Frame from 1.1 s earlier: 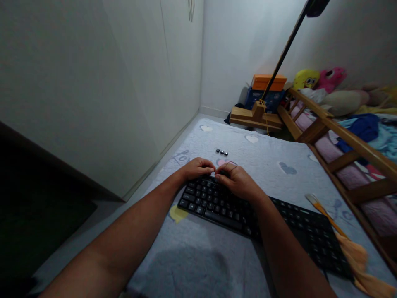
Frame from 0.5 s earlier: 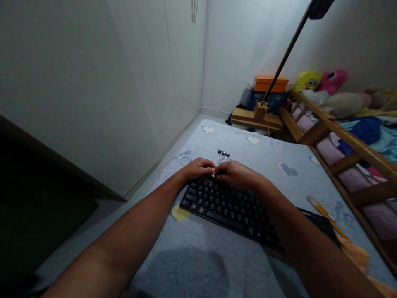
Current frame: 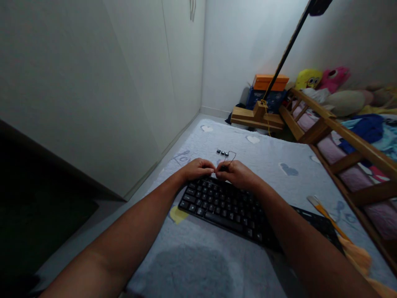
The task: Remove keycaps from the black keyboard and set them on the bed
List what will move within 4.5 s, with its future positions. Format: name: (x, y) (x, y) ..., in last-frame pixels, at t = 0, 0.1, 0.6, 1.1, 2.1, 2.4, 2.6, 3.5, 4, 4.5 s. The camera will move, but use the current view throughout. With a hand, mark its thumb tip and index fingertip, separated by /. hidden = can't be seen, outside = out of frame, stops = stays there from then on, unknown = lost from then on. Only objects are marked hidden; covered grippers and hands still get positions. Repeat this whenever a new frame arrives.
wire keycap puller: (225, 166) (227, 165) (232, 160) (229, 162) (302, 193) (309, 198) (310, 199) (241, 158) (240, 152) (237, 153)
black keycap: hidden hidden (219, 176) (215, 172) (217, 163) (230, 157) (232, 157) (231, 161) (232, 155) (231, 156)
left hand: (215, 172)/(215, 175) (214, 172)/(216, 174) (215, 179)/(218, 174) (215, 178)/(217, 175) (220, 166)/(221, 165) (228, 158)/(230, 157) (231, 157)/(233, 156) (208, 153)/(209, 150) (203, 155)/(204, 153) (204, 156)/(205, 155)
right hand: (218, 175)/(217, 177) (218, 174)/(218, 175) (221, 168)/(221, 169) (217, 169)/(216, 170) (291, 189)/(287, 188) (297, 192)/(293, 190) (297, 193)/(293, 191) (234, 166)/(233, 161) (235, 158)/(232, 155) (234, 158)/(230, 156)

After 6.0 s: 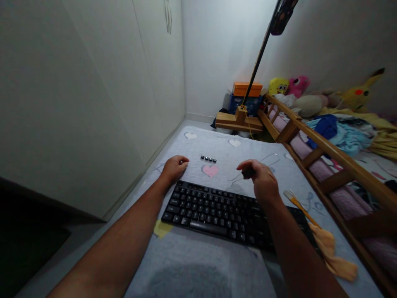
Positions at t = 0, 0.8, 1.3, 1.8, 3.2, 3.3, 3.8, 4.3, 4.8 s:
wire keycap puller: (249, 172) (221, 180) (219, 181) (206, 180) (211, 178) (212, 177) (212, 179) (215, 180) (218, 178)
left hand: (188, 164)/(190, 163) (197, 184)/(203, 183) (198, 184)/(203, 184) (199, 184)/(203, 184) (199, 183)/(203, 184) (198, 183)/(203, 184) (198, 183)/(203, 184) (194, 177)/(198, 179) (195, 177)/(199, 179)
right hand: (252, 161)/(237, 169) (214, 185)/(208, 184) (212, 186)/(206, 185) (202, 185)/(200, 188) (206, 184)/(203, 187) (207, 184)/(204, 187) (207, 183)/(204, 187) (207, 186)/(205, 191) (208, 184)/(208, 189)

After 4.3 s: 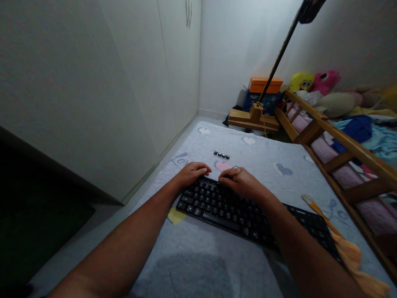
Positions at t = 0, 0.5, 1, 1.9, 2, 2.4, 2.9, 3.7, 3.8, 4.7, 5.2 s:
wire keycap puller: (230, 175) (232, 174) (223, 162) (230, 166) (230, 166) (231, 172) (281, 181) (295, 183) (287, 179) (238, 157) (237, 155)
black keycap: hidden hidden (221, 180) (217, 181) (217, 181) (214, 179) (215, 175) (233, 164) (233, 164) (232, 159) (231, 158)
left hand: (208, 171)/(212, 174) (209, 172)/(212, 174) (209, 172)/(212, 174) (216, 185)/(218, 179) (216, 184)/(218, 179) (215, 182)/(216, 179) (214, 176)/(216, 173) (231, 167)/(233, 167) (231, 167)/(233, 167) (209, 167)/(211, 166) (210, 168)/(211, 167)
right hand: (221, 181)/(219, 185) (222, 179)/(221, 184) (215, 174)/(218, 175) (215, 172)/(217, 176) (215, 172)/(217, 177) (218, 174)/(214, 177) (263, 175)/(258, 177) (287, 183)/(275, 177) (278, 179)/(266, 174) (235, 163)/(233, 162) (235, 161)/(232, 159)

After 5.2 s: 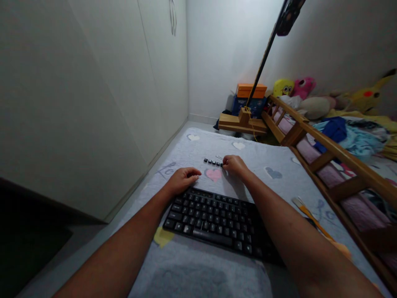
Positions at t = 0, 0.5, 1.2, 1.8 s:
wire keycap puller: (227, 161) (227, 161) (240, 165) (227, 162)
right hand: (225, 167)/(223, 165) (225, 167)/(223, 165) (235, 171)/(234, 170) (225, 167)/(221, 166)

